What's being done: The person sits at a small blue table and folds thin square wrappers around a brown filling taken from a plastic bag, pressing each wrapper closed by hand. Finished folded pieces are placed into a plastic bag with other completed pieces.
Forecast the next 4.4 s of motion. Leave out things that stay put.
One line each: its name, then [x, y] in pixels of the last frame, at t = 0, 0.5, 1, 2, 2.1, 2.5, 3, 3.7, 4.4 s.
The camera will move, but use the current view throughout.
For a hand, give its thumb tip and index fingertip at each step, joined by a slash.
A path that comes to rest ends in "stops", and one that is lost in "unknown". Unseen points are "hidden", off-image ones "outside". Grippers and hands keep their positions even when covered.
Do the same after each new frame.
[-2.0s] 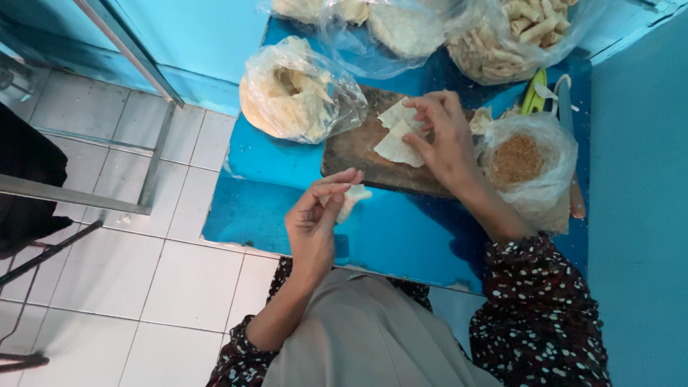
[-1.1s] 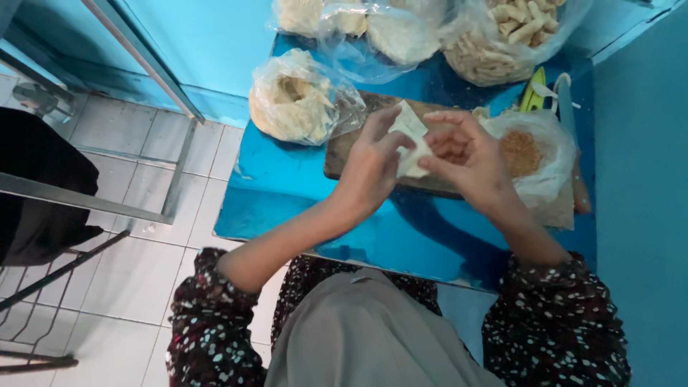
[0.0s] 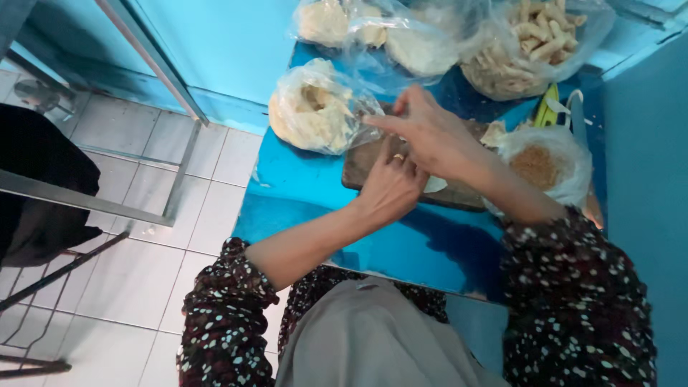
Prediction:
left hand: [414, 179]/[422, 158] [420, 177]/[431, 153] [414, 167]/[421, 150] [407, 164]/[410, 150] [407, 165]/[410, 151] [413, 165]/[418, 151] [411, 165]/[416, 151] [406, 158]/[409, 150] [405, 163]/[410, 151]
right hand: [408, 136]/[374, 119] [383, 129]/[350, 128] [404, 134]/[385, 133] [437, 141]/[427, 116] [444, 136]/[436, 114] [396, 126]/[358, 116] [378, 136]/[350, 140] [442, 151]/[420, 137] [452, 155]/[432, 136]

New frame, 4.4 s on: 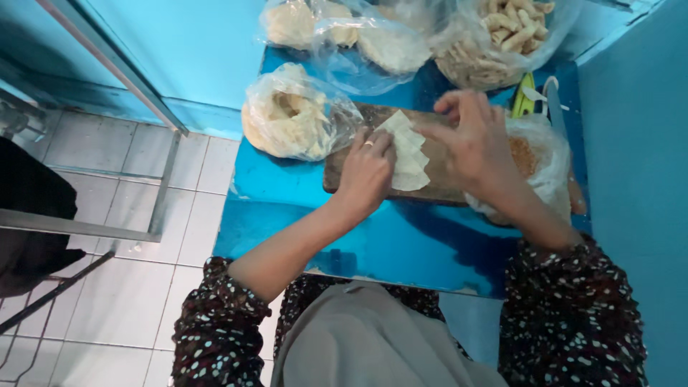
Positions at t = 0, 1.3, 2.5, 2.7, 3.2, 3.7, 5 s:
plastic bag of brown filling: [529, 161] [529, 161] [529, 161] [529, 161] [529, 161] [529, 161] [513, 163]
left hand: [386, 162]/[391, 149] [391, 155]/[393, 149] [386, 160]/[387, 156] [385, 157]/[387, 156] [388, 161]/[388, 149] [396, 161]/[388, 149] [400, 169]/[394, 150]
right hand: [431, 151]/[410, 134] [444, 158]/[416, 153] [426, 124]/[407, 110] [445, 113]/[423, 93] [373, 102]/[341, 104] [403, 127]/[391, 79] [526, 195]/[580, 149]

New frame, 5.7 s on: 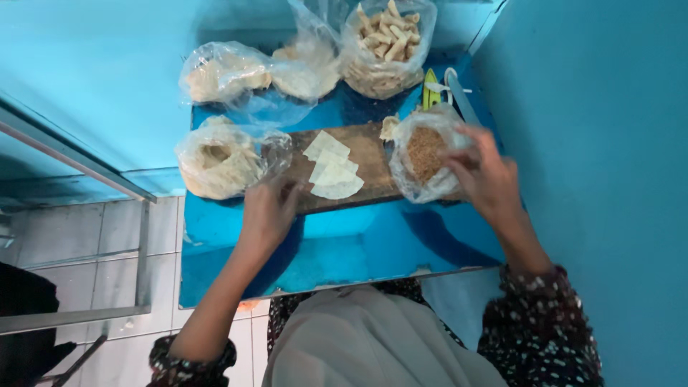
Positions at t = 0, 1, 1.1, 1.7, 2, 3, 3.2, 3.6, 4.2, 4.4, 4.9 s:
left hand: [300, 187]/[298, 184] [320, 193]/[312, 186] [319, 193]/[311, 187] [315, 198]/[315, 192] [318, 194]/[318, 194] [318, 189]/[321, 174] [320, 187]/[322, 170] [331, 185]/[330, 167] [335, 190]/[338, 171] [336, 190]/[335, 183] [331, 198]/[328, 191]
right hand: [442, 164]/[453, 133] [372, 173]/[377, 134] [350, 181]/[352, 145] [361, 186]/[346, 164] [419, 154]/[421, 119] [343, 194]/[328, 174] [341, 185]/[334, 164] [366, 180]/[366, 150] [358, 179]/[359, 149] [356, 181]/[355, 154] [353, 197]/[343, 176]

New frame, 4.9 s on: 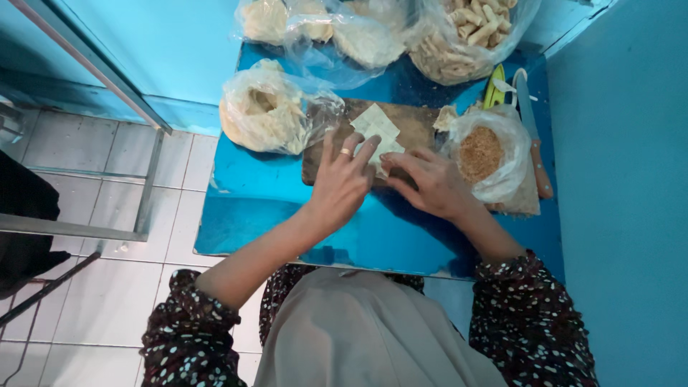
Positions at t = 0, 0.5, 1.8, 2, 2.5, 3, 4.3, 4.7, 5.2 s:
thin pale wrapper: [381, 168] [381, 158] [380, 157] [377, 154] [378, 154] [374, 143] [384, 127] [428, 98] hidden
thin pale wrapper: [388, 147] [388, 147] [388, 147] [388, 147] [388, 147] [388, 147] [388, 147] [386, 149] [387, 161]
left hand: [366, 177]/[364, 169] [373, 170]/[366, 162] [371, 161]/[371, 156] [370, 163]/[371, 156] [374, 150]/[369, 149] [362, 138]/[370, 122] [375, 170]/[366, 160] [376, 170]/[366, 163] [370, 176]/[371, 173]
right hand: [390, 182]/[387, 158] [387, 162]/[388, 143] [382, 155]/[385, 147] [384, 159]/[390, 148] [382, 153]/[389, 140] [381, 136]/[380, 124] [392, 129]/[396, 103] [443, 95]/[436, 67] [523, 26]/outside

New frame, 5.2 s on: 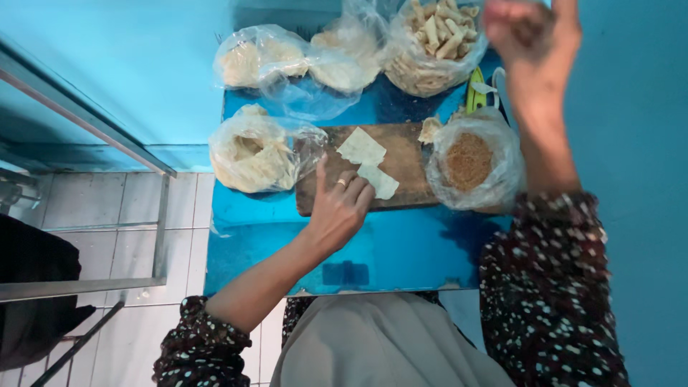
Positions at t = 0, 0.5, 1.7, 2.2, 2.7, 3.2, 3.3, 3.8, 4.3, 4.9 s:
thin pale wrapper: [378, 182] [375, 184] [375, 184] [377, 184] [375, 187] [372, 188] [370, 188] [368, 182] [368, 184] [363, 179]
left hand: [364, 197]/[366, 194] [352, 183]/[341, 177] [352, 189]/[346, 188] [362, 188]/[361, 184] [364, 193]/[369, 182] [357, 195]/[355, 186] [356, 194]/[355, 184] [371, 191]/[365, 186] [368, 198]/[361, 195] [362, 190]/[359, 183]
right hand: [487, 36]/[507, 7] [469, 178]/[461, 153] [401, 180]/[402, 146] [392, 185]/[399, 146] [389, 187]/[397, 152] [380, 207]/[379, 176] [380, 209]/[379, 179] [383, 191]/[381, 173] [382, 193]/[381, 175] [375, 190]/[374, 176]

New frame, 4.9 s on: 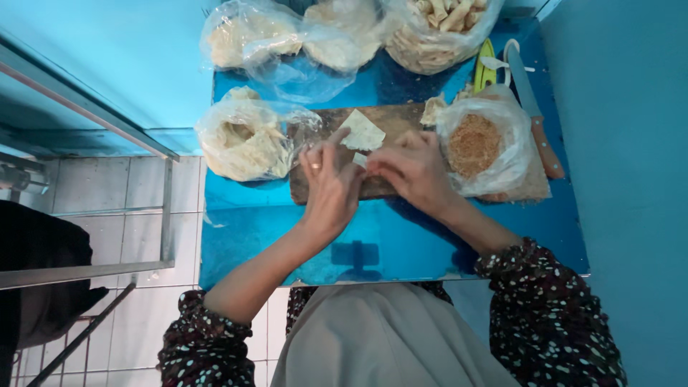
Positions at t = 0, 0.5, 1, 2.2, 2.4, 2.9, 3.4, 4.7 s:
thin pale wrapper: [361, 131] [361, 131] [361, 131] [367, 126] [367, 124] [370, 163] [368, 170] [368, 175]
left hand: [362, 176]/[358, 168] [361, 175]/[359, 162] [352, 156]/[349, 126] [357, 153]/[354, 149] [366, 148]/[362, 144] [370, 187]/[368, 185] [353, 181]/[343, 155] [352, 177]/[347, 162]
right hand: [375, 175]/[373, 161] [373, 177]/[372, 162] [366, 160]/[360, 150] outside [480, 138]/[480, 118] [467, 161]/[467, 141] [397, 166]/[406, 136] [388, 172]/[396, 139]

